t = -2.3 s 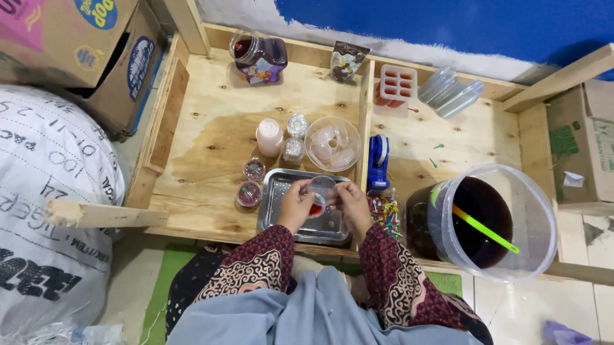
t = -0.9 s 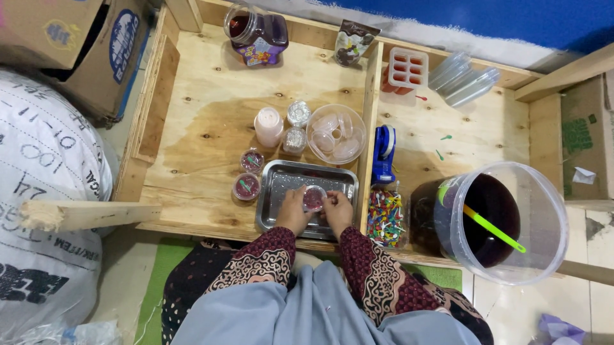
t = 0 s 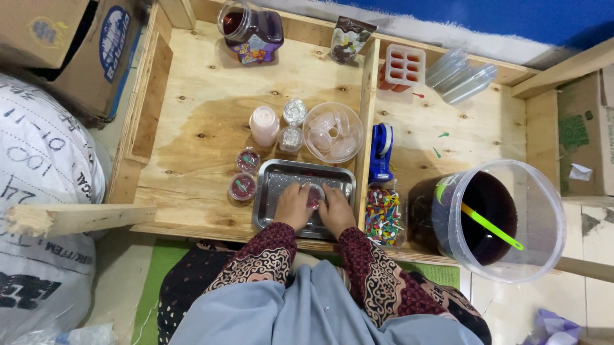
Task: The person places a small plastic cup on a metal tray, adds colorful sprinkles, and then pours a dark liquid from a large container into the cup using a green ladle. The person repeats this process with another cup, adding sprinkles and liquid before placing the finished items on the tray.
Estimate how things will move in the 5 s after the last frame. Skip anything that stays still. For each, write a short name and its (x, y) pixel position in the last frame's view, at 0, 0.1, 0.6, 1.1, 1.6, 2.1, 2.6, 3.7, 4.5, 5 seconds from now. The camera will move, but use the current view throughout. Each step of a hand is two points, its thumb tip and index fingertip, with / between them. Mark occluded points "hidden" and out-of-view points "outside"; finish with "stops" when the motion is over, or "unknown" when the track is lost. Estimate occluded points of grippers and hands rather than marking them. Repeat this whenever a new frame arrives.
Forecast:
left hand: (314, 207)/(308, 185) (314, 208)/(309, 184) (314, 208)/(309, 185) (313, 208)/(309, 185) (306, 205)/(308, 181) (300, 203)/(305, 184) (303, 204)/(307, 184) (309, 210)/(304, 187) stops
right hand: (320, 201)/(324, 184) (319, 203)/(321, 185) (319, 206)/(319, 185) (318, 207)/(319, 186) (315, 204)/(319, 183) (310, 205)/(317, 185) (310, 206)/(318, 186) (314, 209)/(314, 186) (310, 209)/(312, 182) (309, 210)/(312, 183)

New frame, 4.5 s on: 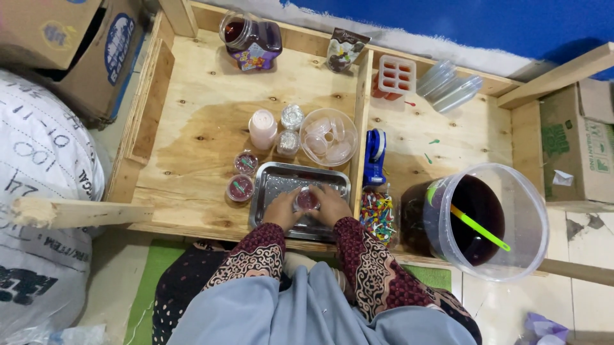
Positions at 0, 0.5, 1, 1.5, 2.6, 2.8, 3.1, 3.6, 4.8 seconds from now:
left hand: (305, 212)/(301, 189) (304, 212)/(300, 190) (305, 211)/(300, 190) (304, 212)/(299, 192) (306, 211)/(302, 190) (307, 211)/(303, 188) (309, 212)/(303, 190) (347, 236)/(350, 217) (368, 252)/(370, 235)
right hand: (307, 211)/(309, 186) (306, 212)/(310, 187) (310, 210)/(312, 186) (312, 210)/(318, 188) (314, 209)/(318, 189) (315, 210)/(317, 190) (314, 211)/(318, 190) (363, 218)/(363, 208) (390, 231)/(391, 232)

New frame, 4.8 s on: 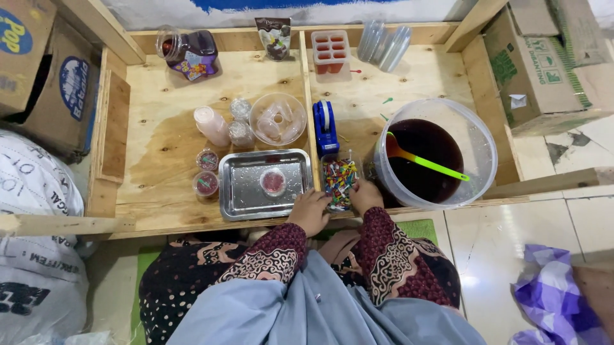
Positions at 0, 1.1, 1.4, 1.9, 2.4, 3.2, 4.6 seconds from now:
tiny blue plastic spoon: (353, 186) (274, 190) (267, 184) (270, 182) (273, 184) hidden (270, 179)
left hand: (329, 214)/(331, 199) (270, 191)/(273, 194) (260, 188)/(262, 186) (265, 190)/(271, 181) (267, 194)/(273, 182) (293, 183)/(297, 169) (278, 215)/(283, 202)
right hand: (351, 191)/(354, 192) (281, 197)/(279, 194) (277, 185)/(279, 183) (277, 183)/(279, 181) (280, 186)/(281, 182) (321, 162)/(322, 160) (334, 147)/(336, 147)

